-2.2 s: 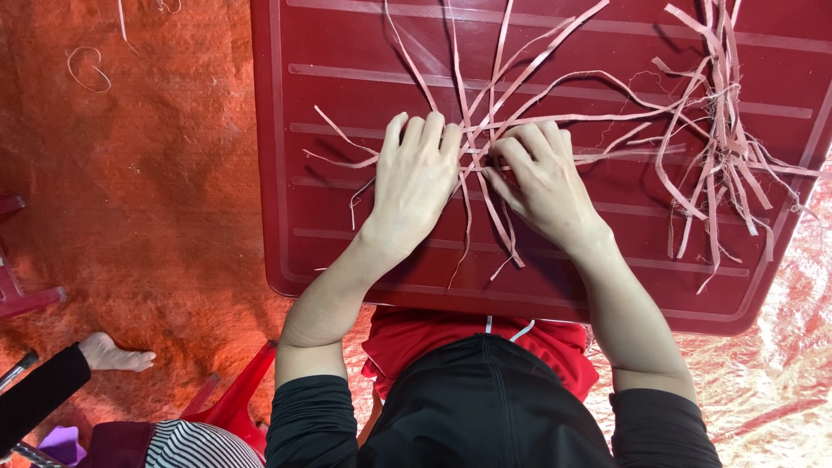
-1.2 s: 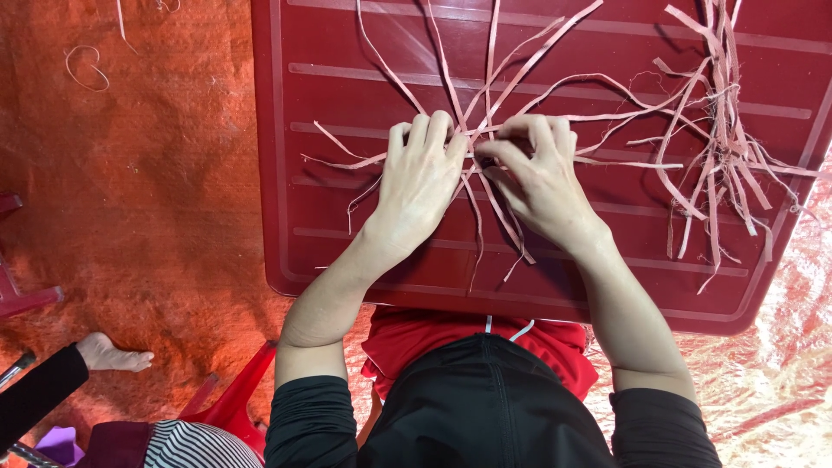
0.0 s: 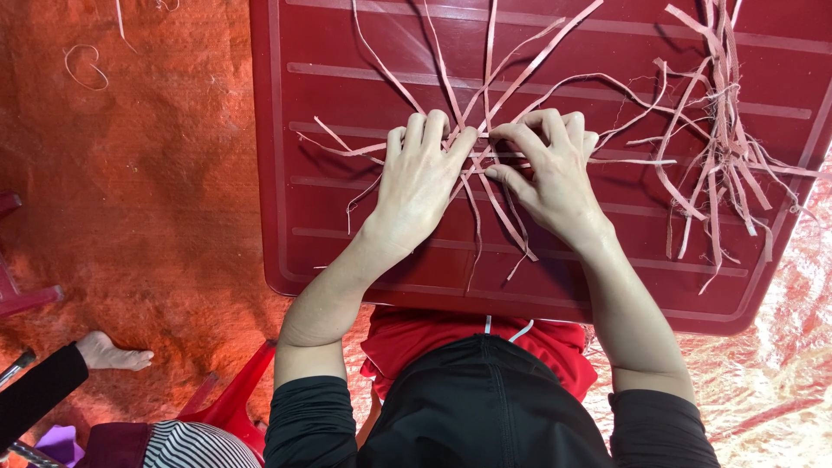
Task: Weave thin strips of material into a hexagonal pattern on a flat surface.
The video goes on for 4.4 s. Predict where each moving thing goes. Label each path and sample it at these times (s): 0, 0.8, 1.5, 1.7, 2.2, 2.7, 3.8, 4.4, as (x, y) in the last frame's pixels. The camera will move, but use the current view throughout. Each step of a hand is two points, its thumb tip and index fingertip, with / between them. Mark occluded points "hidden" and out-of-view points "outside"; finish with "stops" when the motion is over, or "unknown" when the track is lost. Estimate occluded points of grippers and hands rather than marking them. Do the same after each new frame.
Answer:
left hand: (445, 165)/(463, 143) (436, 167)/(463, 141) (453, 178)/(443, 146) (455, 180)/(444, 147) (454, 179)/(446, 151) (452, 179)/(447, 150) (451, 175)/(463, 141) (456, 164)/(459, 151)

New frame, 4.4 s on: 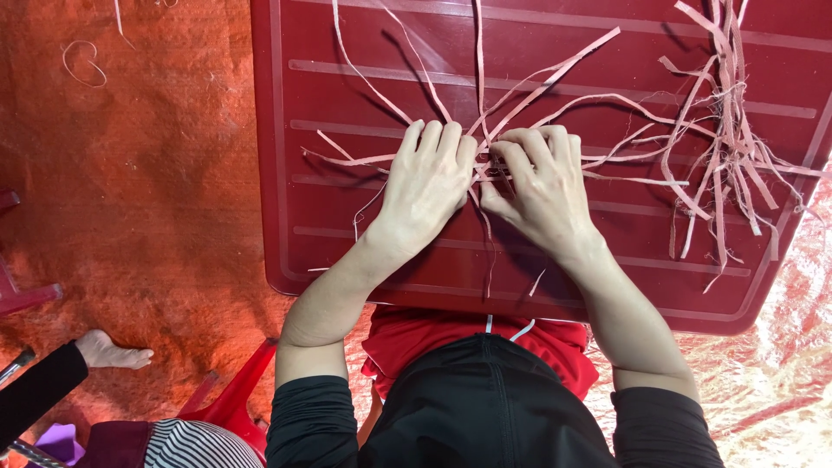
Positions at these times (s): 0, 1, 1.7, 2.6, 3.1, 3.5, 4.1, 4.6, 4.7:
woven lattice of pink strips: (480, 164) (482, 166) (481, 169) (482, 169) (480, 176) (482, 179) stops
left hand: (457, 164)/(459, 150) (453, 179)/(464, 156) (459, 170)/(464, 157) (464, 174)/(467, 157) (448, 181)/(476, 141) (432, 180)/(481, 140) (456, 193)/(480, 154) stops
right hand: (483, 177)/(495, 150) (477, 176)/(494, 150) (482, 174)/(492, 154) (483, 174)/(495, 154) (480, 201)/(513, 181) (479, 206)/(521, 194) (479, 203)/(511, 168) stops

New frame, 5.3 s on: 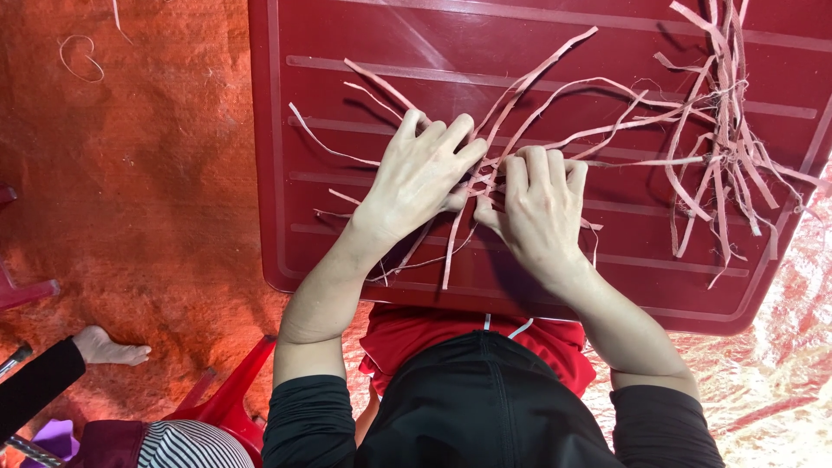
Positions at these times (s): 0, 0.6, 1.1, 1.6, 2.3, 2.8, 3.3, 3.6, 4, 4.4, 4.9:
left hand: (458, 188)/(473, 154) (462, 184)/(470, 157) (456, 181)/(473, 141) (434, 183)/(449, 152) (461, 220)/(454, 160) (458, 211)/(455, 164) (455, 206)/(452, 166) (454, 209)/(452, 168) (453, 200)/(457, 160) (449, 194)/(458, 151) (447, 191)/(459, 145)
right hand: (484, 200)/(510, 176) (489, 197)/(509, 177) (483, 199)/(511, 169) (515, 191)/(511, 178) (507, 169)/(501, 154) (504, 164)/(486, 143) (504, 163)/(487, 149) (503, 165)/(488, 150) (508, 168)/(493, 139) (502, 160)/(494, 134) (503, 156)/(492, 135)

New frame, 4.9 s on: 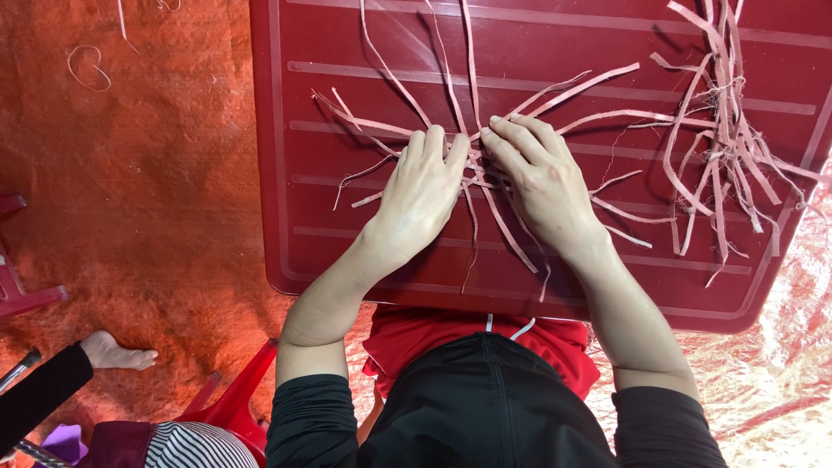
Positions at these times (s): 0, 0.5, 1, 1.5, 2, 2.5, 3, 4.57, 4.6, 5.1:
woven lattice of pink strips: (474, 165) (475, 166) (475, 165) (476, 164) (475, 164) (479, 164) (480, 163) (507, 161) (507, 160) (495, 160)
left hand: (444, 191)/(455, 145) (448, 195)/(458, 141) (450, 196)/(456, 145) (450, 194)/(455, 149) (446, 193)/(454, 154) (455, 209)/(458, 156) (443, 150)/(446, 142) (449, 176)/(483, 145) (447, 178)/(489, 136) (445, 195)/(476, 146)
right hand: (499, 155)/(487, 134) (497, 162)/(485, 137) (492, 171)/(483, 128) (490, 170)/(483, 136) (490, 169)/(482, 136) (508, 165)/(506, 128) (509, 182)/(514, 177) outside outside (779, 82)/(766, 87)

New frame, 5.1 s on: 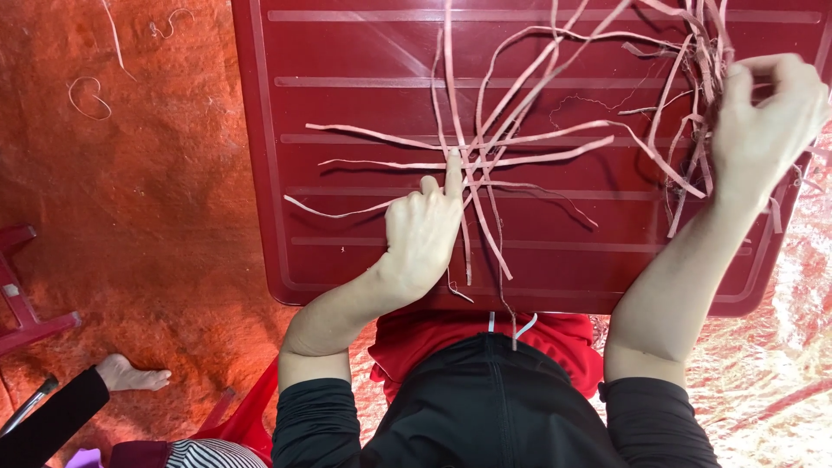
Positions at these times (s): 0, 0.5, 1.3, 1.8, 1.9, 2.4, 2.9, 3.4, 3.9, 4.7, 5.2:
single thin pink strip: (723, 62) (771, 50) (772, 95) (773, 126) (665, 175) (530, 182) (532, 142) (522, 133) (481, 150) (473, 156) (472, 156)
left hand: (426, 203)/(451, 153) (471, 203)/(447, 154) (464, 200)/(446, 149) (501, 213)/(507, 182) (510, 237)/(525, 179) (447, 167)/(481, 141) (442, 148)/(459, 126) (460, 166)/(457, 142) (450, 199)/(454, 149) (433, 200)/(446, 163) (429, 194)/(446, 163)
right hand: (746, 69)/(733, 75) (795, 86)/(784, 72) unknown

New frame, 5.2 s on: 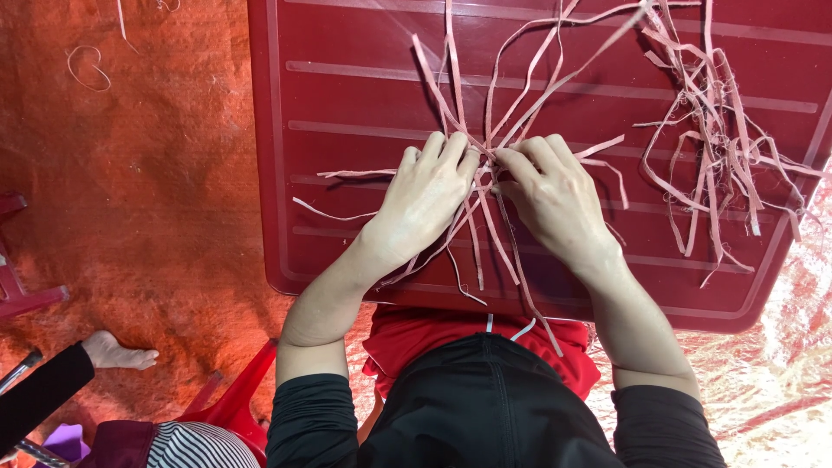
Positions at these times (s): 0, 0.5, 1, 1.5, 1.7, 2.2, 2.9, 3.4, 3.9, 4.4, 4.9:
single thin pink strip: (493, 153) (493, 153) (492, 154) (491, 154) (491, 155) (490, 154) (511, 118) (529, 104) (578, 83) (762, 84) (652, 102)
left hand: (444, 189)/(465, 159) (446, 184)/(468, 159) (446, 185)/(467, 163) (452, 181)/(467, 164) (454, 181)/(467, 166) (456, 182)/(465, 168) (461, 126)/(442, 69) (489, 147)/(482, 127) (493, 171)/(503, 102) (478, 157)/(495, 158) (499, 157)/(505, 138)
right hand: (504, 188)/(499, 154) (496, 188)/(495, 152) (494, 188)/(493, 154) (493, 187)/(492, 154) (494, 187)/(493, 155) (493, 186)/(492, 155) (523, 136)/(520, 133) (533, 126)/(534, 125) (574, 111)/(573, 107) (709, 118)/(713, 125) (626, 121)/(628, 120)

